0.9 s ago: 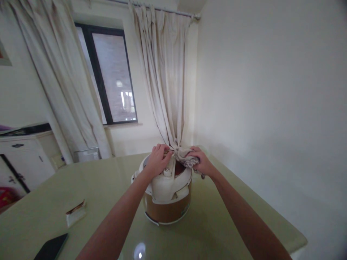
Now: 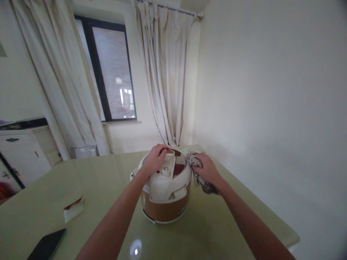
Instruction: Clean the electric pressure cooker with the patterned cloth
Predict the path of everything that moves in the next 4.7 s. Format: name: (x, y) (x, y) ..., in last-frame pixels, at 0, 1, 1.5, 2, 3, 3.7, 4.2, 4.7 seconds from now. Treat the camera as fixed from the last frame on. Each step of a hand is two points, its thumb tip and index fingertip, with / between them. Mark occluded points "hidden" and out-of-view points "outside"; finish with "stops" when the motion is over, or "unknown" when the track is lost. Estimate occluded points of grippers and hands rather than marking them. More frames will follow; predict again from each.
patterned cloth: (197, 170) (196, 178) hidden hidden (192, 173) (155, 220) (186, 214) (177, 147)
right hand: (193, 164)/(190, 158) (194, 168)/(190, 169) unknown

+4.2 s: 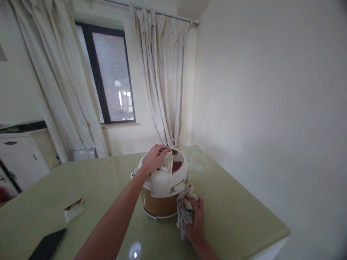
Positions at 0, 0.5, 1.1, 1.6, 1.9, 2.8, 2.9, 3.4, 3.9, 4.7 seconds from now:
patterned cloth: (185, 209) (175, 146) (180, 170) (169, 205) (189, 178) (180, 165) (178, 155) (178, 161) (162, 162) (186, 154)
left hand: (166, 149)/(168, 149) (164, 148)/(168, 148) (164, 148)/(167, 149) (164, 148)/(167, 149) (165, 148)/(167, 149) (165, 148)/(167, 149) (165, 148)/(167, 149) (164, 147)/(168, 149) (153, 139)/(166, 146) (164, 148)/(168, 148)
right hand: (184, 212)/(184, 198) (175, 147)/(173, 147) (179, 178)/(175, 167) (169, 215)/(168, 196) (185, 186)/(183, 177) (179, 168)/(178, 162) (176, 157)/(175, 155) (174, 165)/(174, 159) (158, 162)/(159, 160) (180, 152)/(179, 151)

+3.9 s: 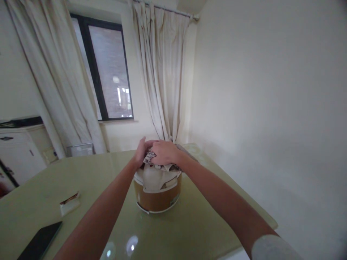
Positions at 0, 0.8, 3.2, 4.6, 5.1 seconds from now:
patterned cloth: (156, 159) (181, 152) (182, 196) (134, 199) (128, 187)
left hand: (148, 136)/(161, 143) (158, 145)/(162, 145) (158, 148)/(162, 147) (133, 193)/(124, 188) (132, 173)/(133, 175)
right hand: (152, 159)/(153, 157) (175, 149)/(174, 149) (185, 181)/(187, 178) (162, 204)/(157, 202) (146, 146)/(151, 149)

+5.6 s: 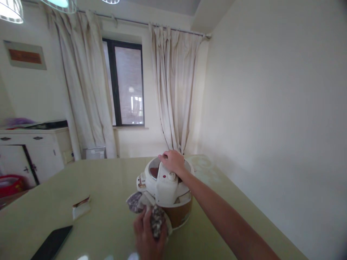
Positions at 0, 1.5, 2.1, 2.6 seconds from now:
patterned cloth: (151, 214) hidden (148, 174) (164, 150)
right hand: (159, 155)/(163, 158) (163, 152)/(163, 157) (168, 150)/(166, 151) (172, 147)/(170, 148)

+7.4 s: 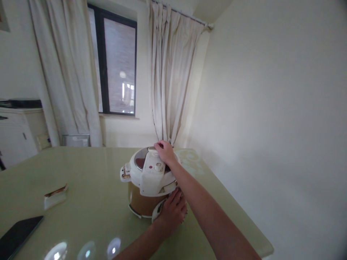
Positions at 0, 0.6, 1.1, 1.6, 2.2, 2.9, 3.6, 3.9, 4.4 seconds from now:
patterned cloth: (165, 207) (126, 204) (131, 154) (137, 173) (139, 154) (138, 172) (150, 174) (140, 174) (142, 182)
left hand: (184, 209)/(185, 203) (122, 197)/(123, 189) (137, 145)/(136, 149) (145, 161)/(144, 157) (149, 144)/(147, 145) (142, 171)/(143, 166) (164, 162)/(163, 162) (150, 159)/(147, 165) (151, 186)/(152, 180)
right hand: (155, 145)/(154, 147) (155, 144)/(154, 147) (155, 144)/(154, 147) (156, 141)/(156, 146) (160, 137)/(156, 146) stops

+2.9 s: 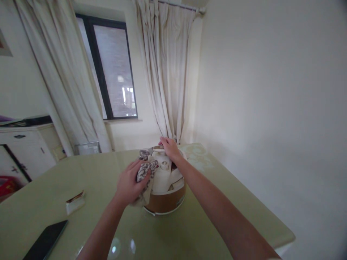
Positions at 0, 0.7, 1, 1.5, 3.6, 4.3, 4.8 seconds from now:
patterned cloth: (146, 172) (158, 173) (147, 174) (150, 181) (162, 210) (192, 219) (200, 225)
left hand: (149, 171)/(150, 166) (170, 160)/(169, 160) (155, 159)/(153, 164) (160, 185)/(159, 179) (168, 219)/(169, 203) (187, 231)/(176, 207) (198, 246)/(184, 215)
right hand: (161, 137)/(159, 146) (162, 135)/(161, 145) (164, 136)/(161, 145) (161, 137)/(160, 145) (187, 178)/(184, 175) unknown

